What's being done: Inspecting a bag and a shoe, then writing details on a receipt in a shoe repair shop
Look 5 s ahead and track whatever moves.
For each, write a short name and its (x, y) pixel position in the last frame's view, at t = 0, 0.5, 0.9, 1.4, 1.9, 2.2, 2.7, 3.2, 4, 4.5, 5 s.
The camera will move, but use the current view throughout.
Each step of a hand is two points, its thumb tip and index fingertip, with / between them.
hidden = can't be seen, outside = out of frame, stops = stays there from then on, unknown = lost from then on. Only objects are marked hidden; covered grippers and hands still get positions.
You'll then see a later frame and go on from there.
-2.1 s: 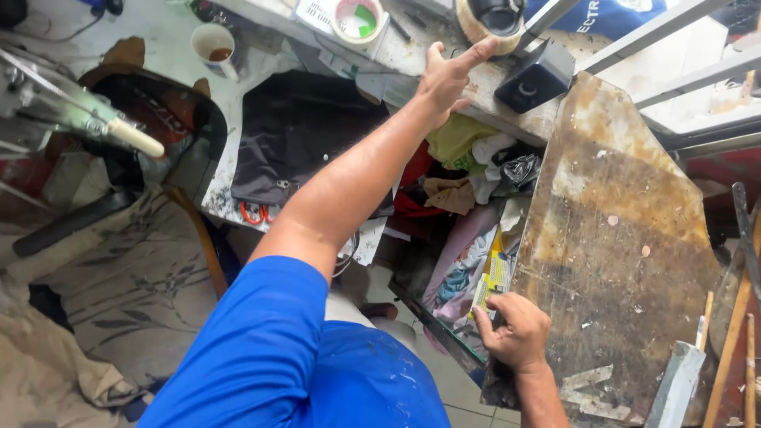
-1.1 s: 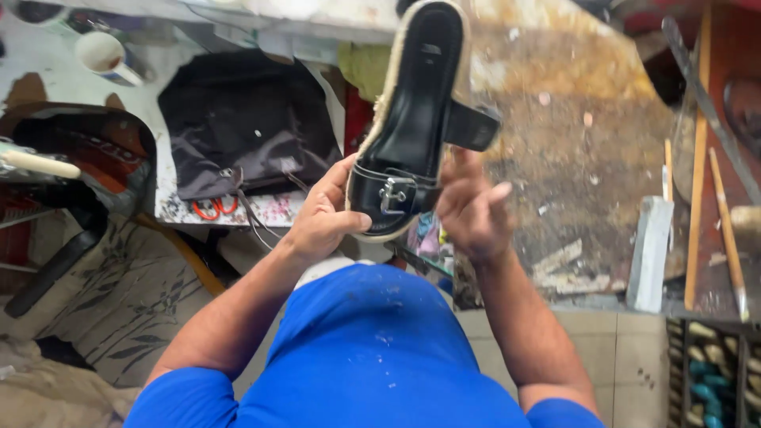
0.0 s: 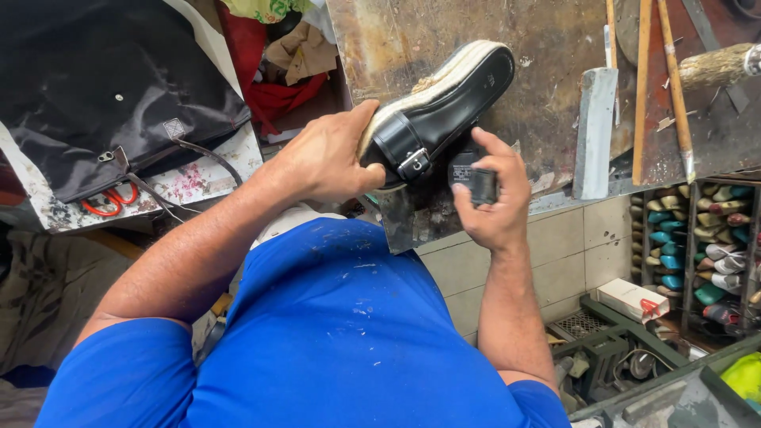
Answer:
black platform sandal with woven sole: (440, 117) (447, 119) (477, 151) (469, 168) (463, 171) (467, 175) (474, 173) (474, 169) (482, 166) (462, 143) (453, 133)
left hand: (382, 176)/(381, 118) (388, 182)/(399, 113) (391, 197)/(440, 149) (426, 221)/(449, 218) (402, 211)/(437, 201) (386, 204)/(434, 170) (392, 199)/(438, 157) (392, 198)/(437, 158) (414, 197)/(463, 153) (397, 141)/(450, 100) (406, 110)/(422, 86)
right hand: (457, 181)/(479, 170) (459, 200)/(491, 181) (489, 216)/(514, 192) (490, 190)/(514, 176) (489, 179)/(499, 163) (496, 168)/(499, 154) (504, 179)/(508, 175) (489, 179)/(504, 158) (494, 177)/(495, 145) (487, 155)/(518, 132) (480, 144)/(487, 118)

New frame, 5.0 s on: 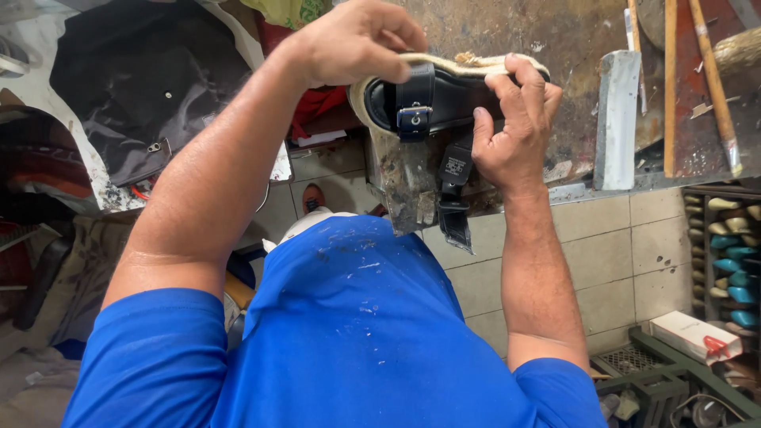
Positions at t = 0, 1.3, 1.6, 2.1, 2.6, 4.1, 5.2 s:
black platform sandal with woven sole: (449, 95) (462, 121) (460, 139) (456, 148) (457, 131) (476, 134) (481, 131)
left hand: (402, 71)/(421, 52) (476, 90)/(482, 89) (476, 110)/(480, 107) (472, 114)/(477, 106) (476, 101)/(471, 89) (456, 135)/(472, 114) (456, 158)/(468, 129)
right hand: (482, 113)/(486, 82) (493, 164)/(505, 147) (483, 164)/(494, 143) (493, 166)/(492, 139) (477, 236)/(463, 225) (415, 226)/(424, 218) (434, 207)/(441, 191)

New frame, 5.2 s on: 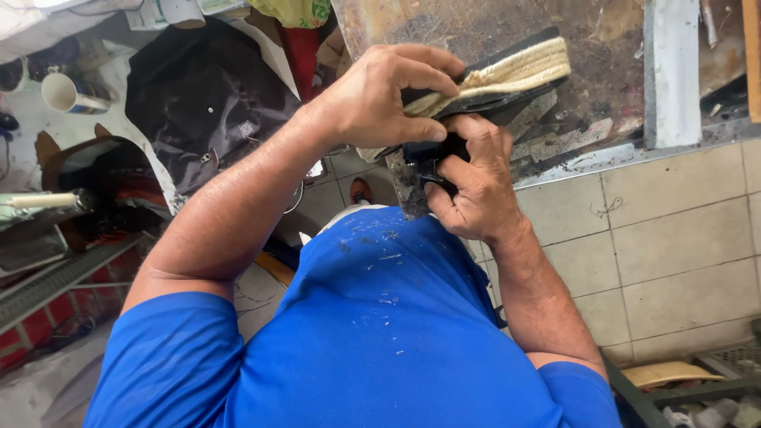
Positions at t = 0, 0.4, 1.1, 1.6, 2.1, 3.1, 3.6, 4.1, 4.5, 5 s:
black platform sandal with woven sole: (470, 95) (449, 88) (432, 90) (473, 102) (481, 93) (483, 89) (480, 77) (487, 84) (492, 82) (495, 88)
left hand: (443, 128)/(454, 94) (409, 83)/(419, 78) (402, 92)/(413, 80) (424, 120)/(429, 107) (435, 141)/(440, 125) (442, 134)/(450, 108) (434, 99)/(437, 81) (444, 130)/(445, 107) (449, 139)/(449, 117) (451, 140)/(455, 116)
right hand: (429, 184)/(436, 167) (420, 180)/(434, 175) (469, 182)/(476, 171) (512, 142)/(506, 135) (512, 135)/(510, 149) (505, 119)/(507, 133) (514, 107)/(512, 119) (518, 115)/(518, 136) (509, 118)/(507, 134) (495, 116)/(488, 120)

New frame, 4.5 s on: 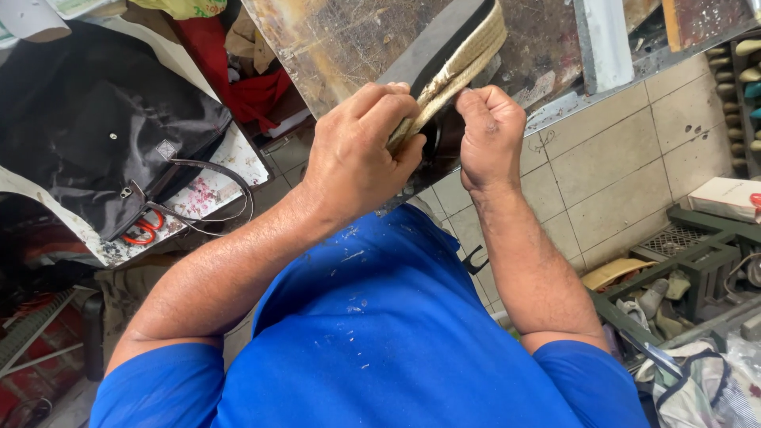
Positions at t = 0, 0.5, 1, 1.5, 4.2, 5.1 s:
black platform sandal with woven sole: (442, 65) (445, 72) (442, 64) (447, 68) (383, 52) (393, 113)
left hand: (413, 136)/(411, 116) (415, 137)/(416, 113) (418, 137)/(422, 96) (421, 145)/(428, 82) outside (341, 134)/(313, 91)
right hand: (463, 96)/(465, 113) (449, 97)/(443, 102) (445, 107)/(444, 117) (461, 95)/(466, 107) (405, 76)/(435, 39) (409, 118)/(389, 117)

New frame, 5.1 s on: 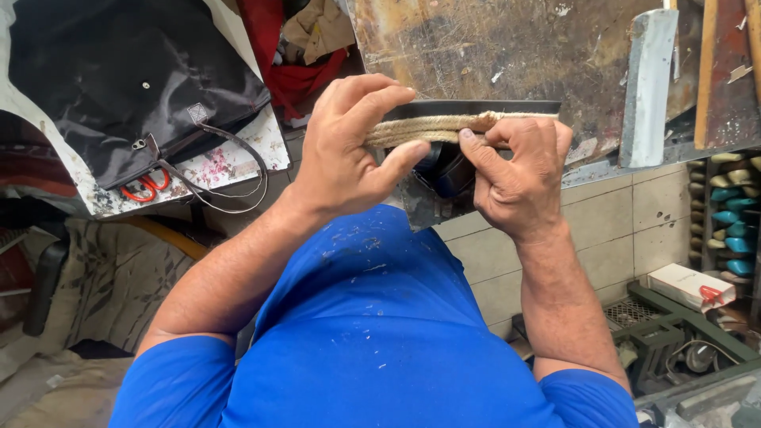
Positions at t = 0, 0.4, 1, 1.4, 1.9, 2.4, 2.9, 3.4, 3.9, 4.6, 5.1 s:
black platform sandal with woven sole: (458, 133) (462, 132) (451, 110) outside outside outside stops
left hand: (425, 140)/(410, 95) (439, 137)/(430, 100) (422, 118)/(382, 43) (312, 177)/(296, 147) (276, 223)/(266, 206) (332, 193)/(332, 182) (529, 223)/(529, 213) (521, 211)/(528, 191) (514, 184)/(520, 166) (523, 169)/(523, 162) (495, 155)/(488, 139)
right hand: (477, 142)/(459, 136) (514, 133)/(526, 112) (517, 134)/(536, 88) outside outside (598, 179)/(598, 184) (751, 164)/(759, 167) (588, 203)/(593, 203) (576, 184)/(583, 182) (592, 183)/(601, 176) outside

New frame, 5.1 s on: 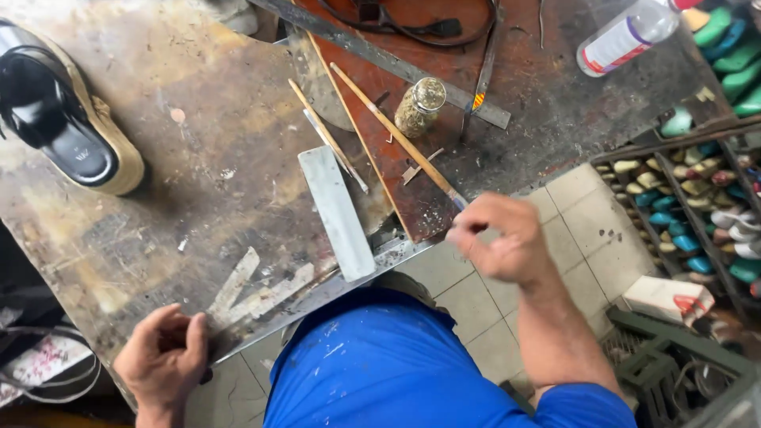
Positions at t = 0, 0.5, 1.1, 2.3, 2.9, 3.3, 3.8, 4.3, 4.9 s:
left hand: (198, 317)/(176, 308) (222, 302)/(210, 310) outside/(276, 424) outside (102, 331)/(91, 316) outside outside outside outside
right hand: (449, 235)/(454, 232) (398, 320)/(406, 316) (286, 423)/(286, 407) (108, 416)/(101, 355) (122, 402)/(131, 383) (120, 401)/(134, 375) (188, 357)/(201, 332) outside outside

